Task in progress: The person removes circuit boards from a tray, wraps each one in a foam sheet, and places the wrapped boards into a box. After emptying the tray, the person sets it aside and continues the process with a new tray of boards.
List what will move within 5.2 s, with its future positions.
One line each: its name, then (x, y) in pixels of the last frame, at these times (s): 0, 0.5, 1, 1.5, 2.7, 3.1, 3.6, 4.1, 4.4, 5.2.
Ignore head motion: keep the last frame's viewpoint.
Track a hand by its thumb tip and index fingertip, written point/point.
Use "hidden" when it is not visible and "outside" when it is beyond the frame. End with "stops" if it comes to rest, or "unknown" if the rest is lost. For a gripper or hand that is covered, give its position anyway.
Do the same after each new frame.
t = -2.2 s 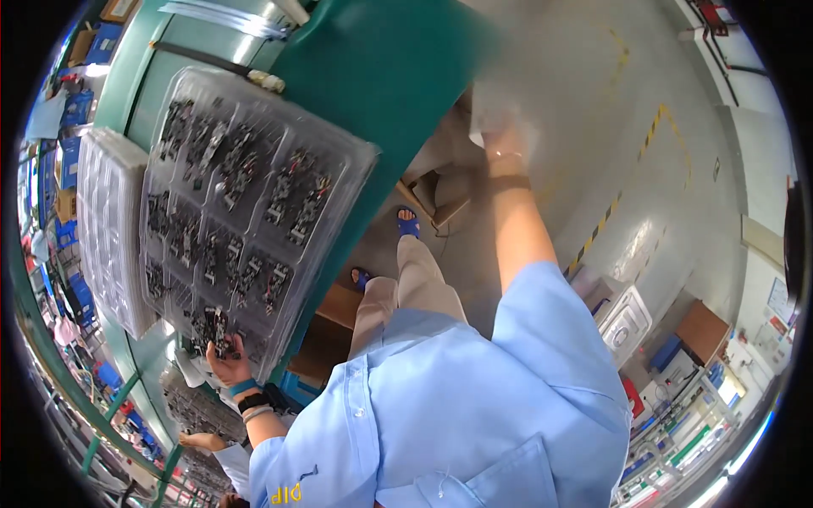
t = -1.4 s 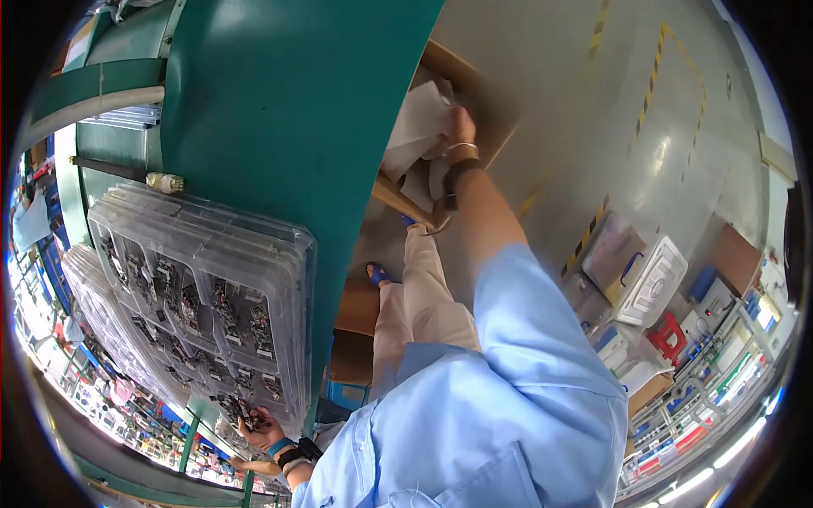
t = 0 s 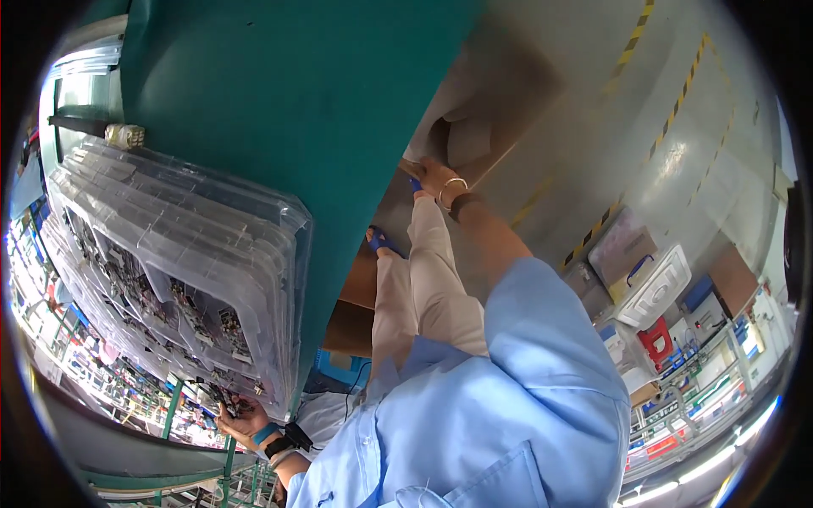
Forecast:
open cardboard box: (476, 112) (494, 122) (408, 265) stops
bunch of black circuit boards: (221, 398) (230, 380) (220, 400) (219, 391) (226, 418) (228, 413) (236, 419) (233, 422) (230, 425) (237, 419)
left hand: (218, 404)/(221, 396) (231, 393)/(230, 384) (228, 409)/(220, 395) (224, 398)/(219, 385) (233, 425)/(227, 412) (232, 418)/(227, 407) (244, 425)/(239, 415) (240, 428)/(235, 417) (237, 431)/(229, 420) (242, 422)/(237, 411)
right hand: (421, 171)/(425, 162) (493, 165)/(486, 164) (218, 414)/(219, 394) (234, 432)/(230, 423) (227, 416)/(223, 405) (209, 419)/(201, 412) (187, 356)/(180, 361) (182, 355)/(174, 356) (202, 394)/(193, 383) (212, 394)/(204, 390)

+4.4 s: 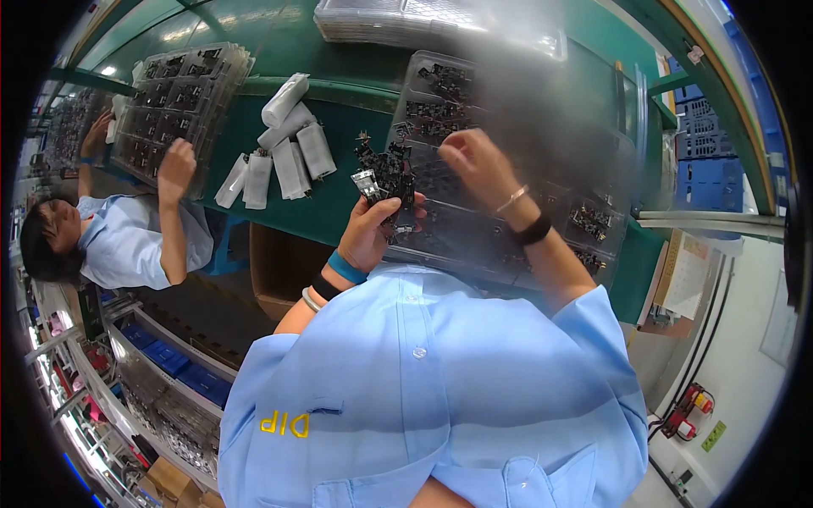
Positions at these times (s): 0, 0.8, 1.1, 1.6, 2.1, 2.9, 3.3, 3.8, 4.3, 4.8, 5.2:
bunch of black circuit boards: (386, 180) (361, 178) (363, 180) (391, 190) (352, 185) (402, 207) (395, 208) (366, 205) (369, 217) (386, 224) (353, 223)
left hand: (397, 199)/(409, 188) (370, 192)/(391, 190) (371, 199)/(395, 197) (400, 213)/(416, 199) (367, 201)/(379, 184) (409, 235)/(418, 219) (399, 220)/(410, 212) (369, 204)/(376, 208) (376, 219)/(381, 222) (390, 232)/(395, 233) (370, 224)/(373, 209)
right hand: (442, 157)/(448, 144) (451, 179)/(457, 170) (437, 172)/(439, 163) (413, 191)/(413, 174) (472, 199)/(472, 185) (422, 189)/(420, 186) (445, 207)/(445, 203) (463, 224)/(466, 219) (448, 236)/(450, 219) (422, 234)/(425, 222) (462, 224)/(460, 216)

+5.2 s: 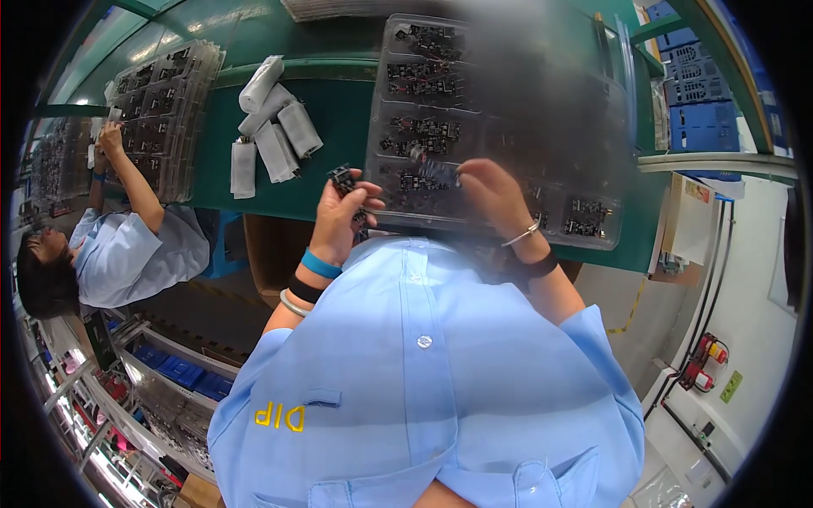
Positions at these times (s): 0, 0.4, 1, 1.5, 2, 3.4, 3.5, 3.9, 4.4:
black circuit board with red wires: hidden hidden hidden hidden hidden (388, 141) (339, 142) (346, 140) (337, 152)
left hand: (366, 191)/(368, 176) (357, 184)/(367, 162) (422, 212)/(429, 188) (410, 228)/(422, 212) (498, 236)/(520, 220) (387, 146)/(391, 131) (344, 146)/(347, 133) (342, 145)/(343, 131) (265, 48)/(272, 32)
right hand: (463, 179)/(459, 173) (449, 200)/(450, 190) (485, 183)/(483, 172) (610, 212)/(608, 205) (608, 228)/(605, 219) (493, 190)/(482, 171) (508, 182)/(496, 163) (505, 76)/(483, 63) outside

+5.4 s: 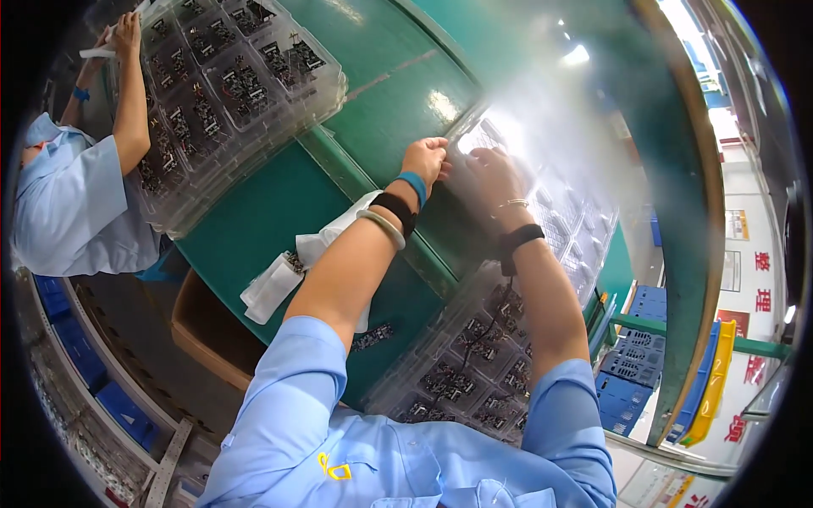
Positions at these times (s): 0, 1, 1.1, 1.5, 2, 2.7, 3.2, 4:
empty clear plastic compartment tray: (540, 203) (540, 188) (541, 190) (537, 182) (540, 174) (542, 163) (558, 187) (544, 362)
left hand: (444, 152)/(447, 145) (448, 145)/(446, 146) (451, 144)/(450, 146) (451, 145)/(445, 147) (451, 149)/(447, 144) (464, 171)/(478, 156) (493, 141)/(509, 143) (468, 338)/(493, 289)
right hand: (471, 163)/(473, 158) (451, 152)/(455, 144) (450, 154)/(454, 144) (447, 156)/(449, 147) (505, 133)/(503, 116) (574, 132)/(588, 116) (488, 193)/(495, 157) (572, 506)/(587, 498)

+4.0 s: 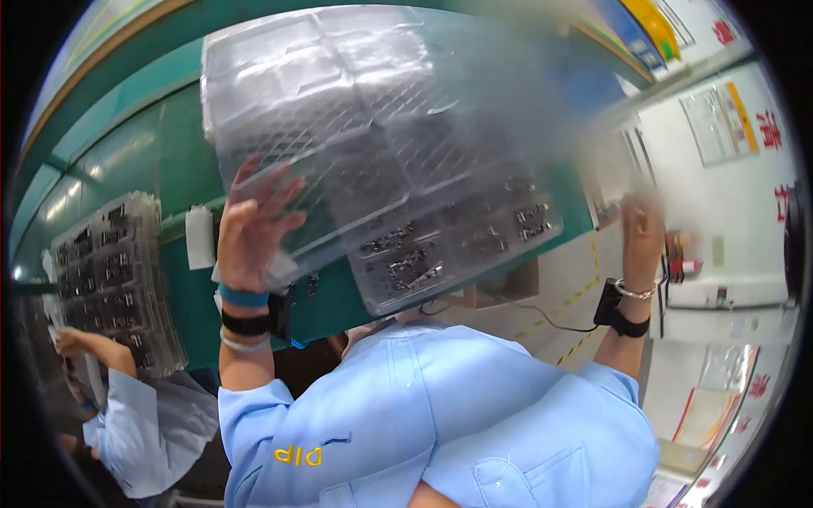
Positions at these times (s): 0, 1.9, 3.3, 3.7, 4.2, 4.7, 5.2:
black circuit board with red wires: (313, 284) hidden (357, 267) (488, 262) (528, 187) (517, 183) (534, 189)
empty clear plastic compartment tray: (406, 133) (426, 188) stops
white foam-wrapped bundle of boards: (274, 258) (274, 258) (274, 258) (274, 258) (274, 258) (254, 249) (282, 244)
left hand: (251, 204)/(259, 159) (327, 277)/(319, 262) (330, 276)/(320, 255) (446, 267)/(447, 246) (361, 280)/(359, 262) (275, 250)/(249, 244) (275, 254)/(272, 235)
right hand: (623, 205)/(630, 183) (542, 210)/(548, 202) (456, 223)/(453, 199) (470, 253)/(455, 255) (535, 180)/(533, 178) (521, 195)/(518, 186) (489, 210)/(481, 200)

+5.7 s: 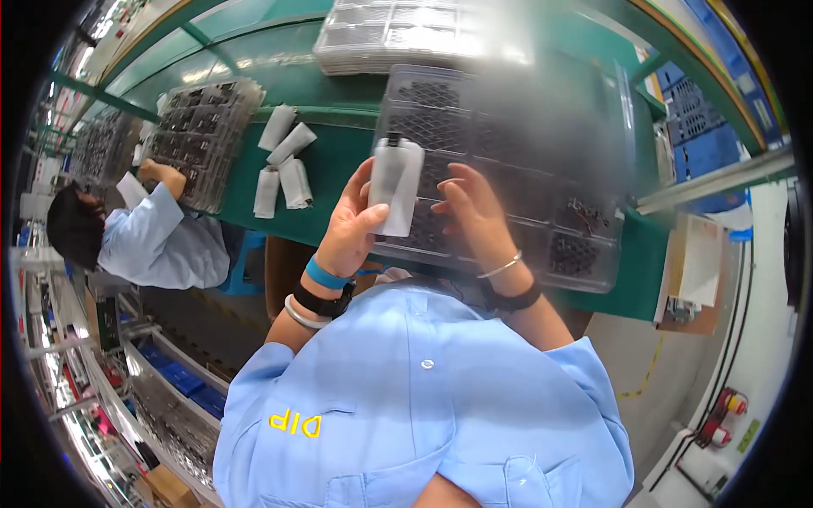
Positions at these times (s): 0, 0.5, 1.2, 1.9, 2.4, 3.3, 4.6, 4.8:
white foam-wrapped bundle of boards: (395, 185) (439, 195) (434, 192) (432, 204) (441, 196) (460, 192) (552, 144) (591, 132)
left hand: (386, 205)/(389, 162) (442, 214)/(429, 171) (422, 217)/(423, 174) (431, 232)/(425, 185) (449, 226)/(433, 183) (461, 214)/(451, 173) (517, 180)/(514, 175) (503, 174)/(503, 179)
right hand: (445, 194)/(450, 168) (448, 224)/(460, 185) (441, 232)/(450, 192) (444, 241)/(449, 209) (452, 234)/(455, 208) (480, 203)/(481, 201) (626, 144)/(616, 128) (686, 168)/(692, 145)

